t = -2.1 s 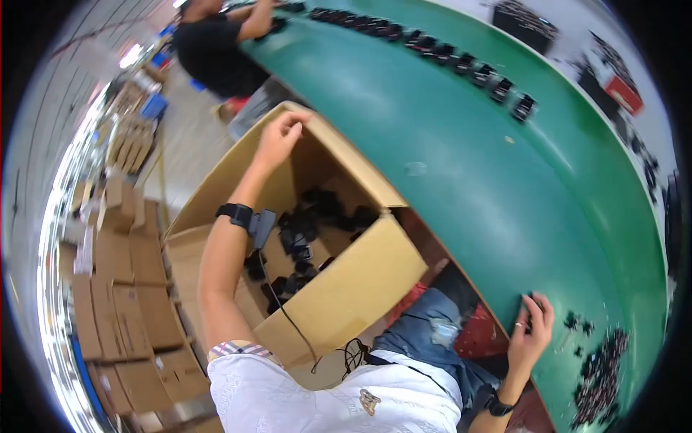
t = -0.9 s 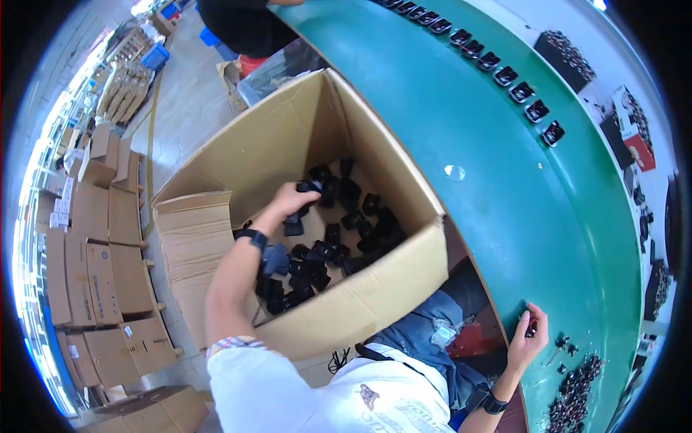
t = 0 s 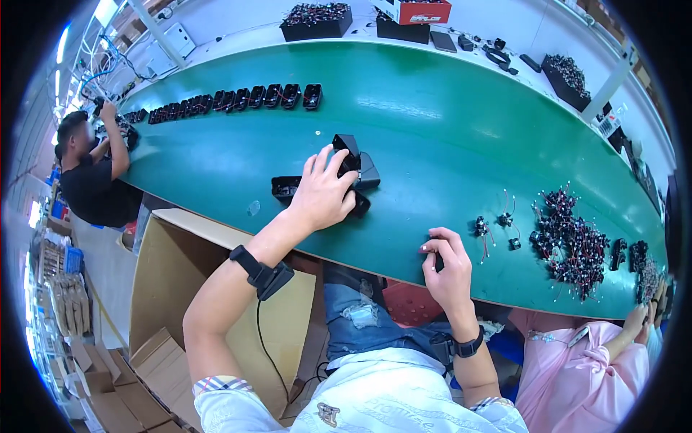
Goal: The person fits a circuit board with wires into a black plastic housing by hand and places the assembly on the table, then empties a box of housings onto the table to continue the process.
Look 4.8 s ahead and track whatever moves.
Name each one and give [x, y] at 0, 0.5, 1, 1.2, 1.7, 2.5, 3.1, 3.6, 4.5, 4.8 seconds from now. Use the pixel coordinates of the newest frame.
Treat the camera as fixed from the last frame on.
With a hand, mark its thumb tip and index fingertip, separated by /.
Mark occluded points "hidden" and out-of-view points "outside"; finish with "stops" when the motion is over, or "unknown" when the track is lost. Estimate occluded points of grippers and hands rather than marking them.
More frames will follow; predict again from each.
black plastic housing: [358, 202] [376, 216] [396, 243] [414, 241] [421, 242] [399, 234] [416, 252] [427, 260] [428, 277] [423, 278]
small circuit board with wires: [436, 260] [430, 250] [433, 251] [450, 247] [454, 235] [443, 253] [443, 257] [435, 271] [435, 289] [429, 298]
left hand: [349, 194]/[351, 175] [365, 198]/[364, 190] [388, 246]/[398, 223] [418, 251]/[416, 229] [439, 244]/[432, 232] [404, 229]/[399, 218] [395, 254]/[408, 223] [414, 275]/[428, 231] [413, 292]/[441, 263] [391, 247]/[431, 265]
right hand: [431, 254]/[429, 248] [433, 252]/[432, 241] [442, 248]/[441, 239] [449, 248]/[449, 223] [445, 245]/[455, 218] [441, 261]/[445, 246] [446, 259]/[447, 252] [442, 277]/[445, 274] [439, 293]/[449, 294] [436, 304]/[444, 303]

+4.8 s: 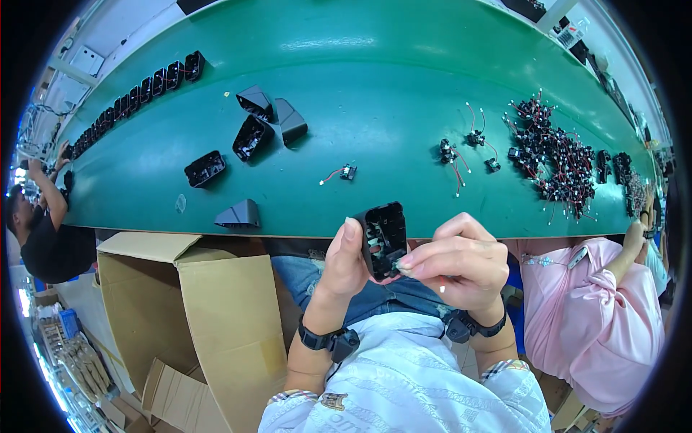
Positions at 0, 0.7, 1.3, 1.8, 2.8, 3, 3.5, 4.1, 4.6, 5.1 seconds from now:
black plastic housing: [384, 239] [392, 238] [387, 226] [381, 172] [382, 31] [382, 31] [363, 8] stops
black plastic housing: [290, 121] [290, 121] [290, 121] [290, 121] [290, 121] [299, 120] [309, 119] [331, 150] [355, 168] [382, 170]
small circuit board with wires: [397, 265] [397, 257] [381, 239] [381, 204] hidden hidden hidden hidden hidden hidden
small circuit board with wires: [348, 171] [348, 171] [348, 171] [348, 171] [348, 171] [348, 171] [348, 171] [383, 176] [389, 184] [396, 173]
left hand: [333, 209]/[392, 215] [363, 214]/[404, 218] [346, 206]/[395, 203] [342, 155]/[397, 150] [311, 128]/[291, 95] [322, 141]/[309, 108] [315, 136]/[314, 110] [342, 183]/[343, 136] [372, 195]/[355, 133] [390, 202]/[375, 132]
right hand: [409, 269]/[418, 270] [413, 266]/[410, 264] [403, 268]/[426, 212] [392, 230]/[384, 193] [387, 65]/[376, 23] [383, 58]/[375, 21] [441, 169]/[431, 159] [389, 188]/[388, 180] [398, 195]/[402, 185] [400, 184]/[407, 174]

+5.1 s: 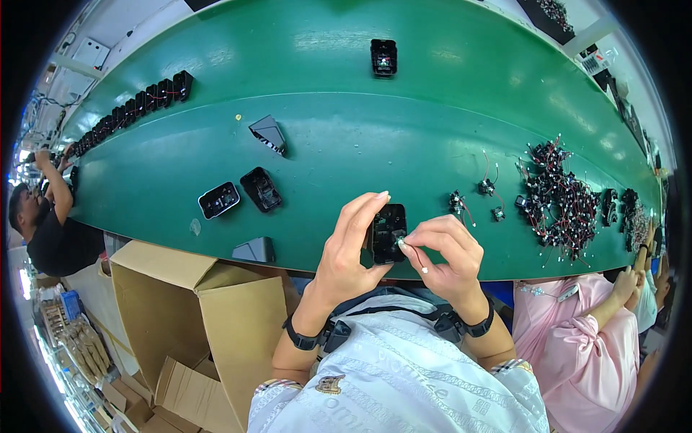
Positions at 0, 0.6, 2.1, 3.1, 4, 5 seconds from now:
black plastic housing: [388, 233] [384, 245] [397, 253] [394, 51] stops
black plastic housing: [261, 189] [261, 189] [261, 189] [280, 189] [389, 202] [392, 200]
small circuit board with wires: [400, 241] [409, 245] [390, 267] hidden hidden hidden
left hand: [392, 251]/[385, 195] [376, 267]/[387, 212] [368, 244]/[391, 180] [297, 209]/[280, 164] [392, 220]/[382, 170] [398, 219]/[382, 167]
right hand: [403, 243]/[410, 240] [413, 249]/[419, 243] [391, 283]/[398, 251] [448, 118]/[447, 93] [454, 188]/[448, 166] [452, 172]/[454, 166]

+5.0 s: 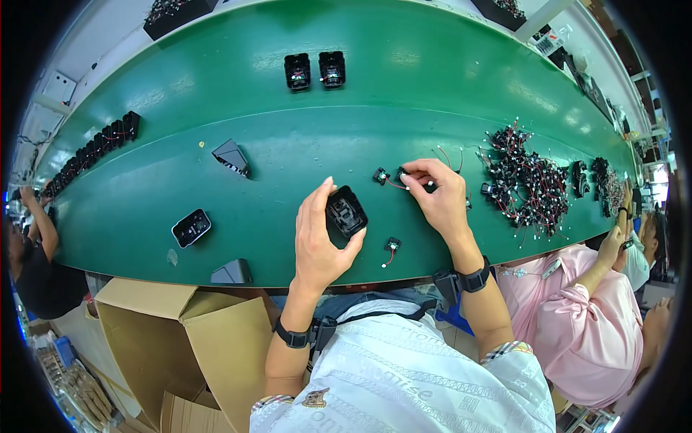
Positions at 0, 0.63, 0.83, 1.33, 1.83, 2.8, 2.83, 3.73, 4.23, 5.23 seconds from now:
black plastic housing: [346, 212] [366, 235] [370, 240] [370, 234] [373, 239] [368, 221] [369, 220] [354, 66] [339, 63] [339, 63]
black plastic housing: [231, 157] [231, 157] [231, 157] [231, 157] [231, 157] [231, 157] [231, 157] [262, 154] [335, 187] [350, 218]
small circuit board with wires: [402, 175] [375, 246] [377, 249] [384, 240] [379, 249] [379, 237] [380, 235] hidden hidden hidden
small circuit board with wires: [393, 245] [393, 245] [393, 245] [393, 245] [393, 245] [393, 245] [393, 245] [393, 245] [393, 245] [394, 226]
left hand: [357, 228]/[332, 181] [378, 262]/[359, 195] [383, 266]/[366, 201] [381, 258]/[362, 200] [383, 263]/[363, 198] [380, 248]/[345, 187] [380, 246]/[345, 187] [274, 170]/[251, 139] [347, 205]/[322, 160] [359, 241]/[343, 183]
right hand: [405, 174]/[406, 168] [387, 256]/[385, 251] [389, 259]/[387, 253] [394, 243]/[398, 241] [387, 252]/[393, 253] [382, 257]/[374, 227] [382, 255]/[374, 225] [357, 85]/[368, 68] [431, 208]/[428, 196] [397, 240]/[399, 233]

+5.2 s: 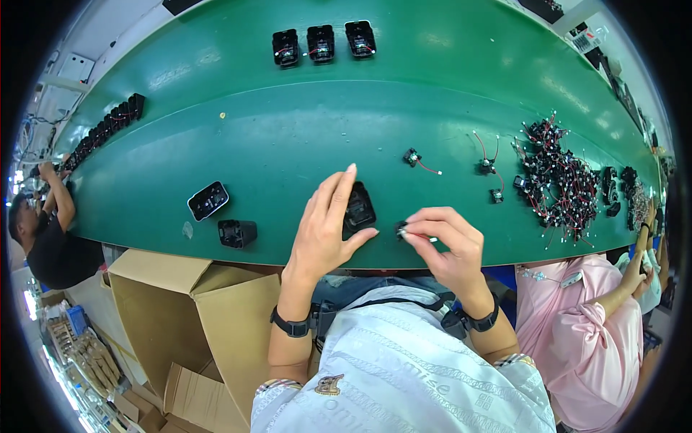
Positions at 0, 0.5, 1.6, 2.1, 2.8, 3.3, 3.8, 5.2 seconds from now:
black plastic housing: [358, 209] [356, 225] [377, 219] [394, 28] [359, 34] stops
black plastic housing: [237, 233] [237, 233] [237, 233] [237, 233] [278, 236] [341, 217] [342, 215] [387, 226]
small circuit board with wires: [401, 229] [369, 234] [384, 225] hidden hidden hidden hidden hidden
small circuit board with wires: [412, 158] [412, 158] [412, 158] [412, 158] [412, 158] [427, 153] [419, 137] [379, 253]
left hand: [369, 230]/[354, 169] [372, 242]/[367, 179] [389, 232]/[375, 176] [268, 220]/[243, 200] [299, 223]/[288, 213] [362, 230]/[331, 181] [358, 238]/[334, 184] [357, 208]/[377, 190]
right hand: [408, 234]/[410, 228] [377, 236]/[376, 232] [379, 248]/[383, 217] [383, 50]/[398, 35] [467, 145]/[462, 131] [429, 157]/[426, 149] [431, 135]/[429, 129] [401, 241]/[397, 237]

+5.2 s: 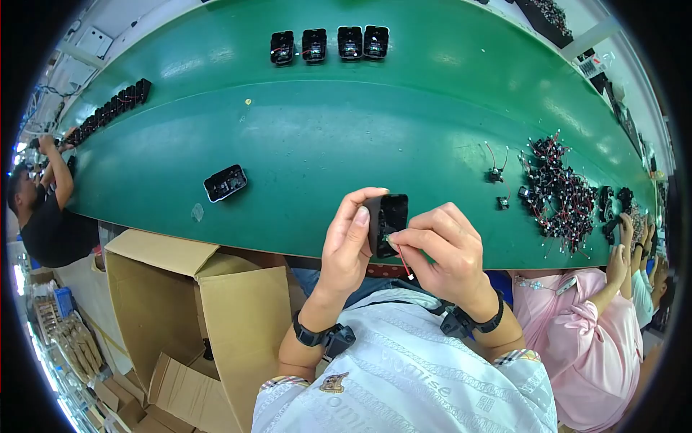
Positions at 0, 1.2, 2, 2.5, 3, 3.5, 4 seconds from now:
black plastic housing: [389, 225] [392, 227] [398, 116] [393, 51] [388, 45] stops
black plastic housing: [225, 183] [225, 183] [225, 183] [241, 181] [360, 196] [391, 193] [392, 188]
small circuit board with wires: [495, 174] [495, 174] [495, 174] [495, 174] [495, 174] [481, 159] [476, 164]
left hand: [359, 207]/[380, 191] [362, 222]/[384, 190] [295, 177]/[279, 154] [266, 176]/[233, 165] [369, 212]/[359, 161] [393, 208]/[392, 160] [398, 206]/[391, 156]
right hand: [401, 243]/[399, 238] [394, 247]/[394, 194] [399, 148]/[403, 79] [387, 71]/[401, 34] [511, 170]/[514, 152] [472, 167]/[481, 159] [502, 173]/[511, 167]

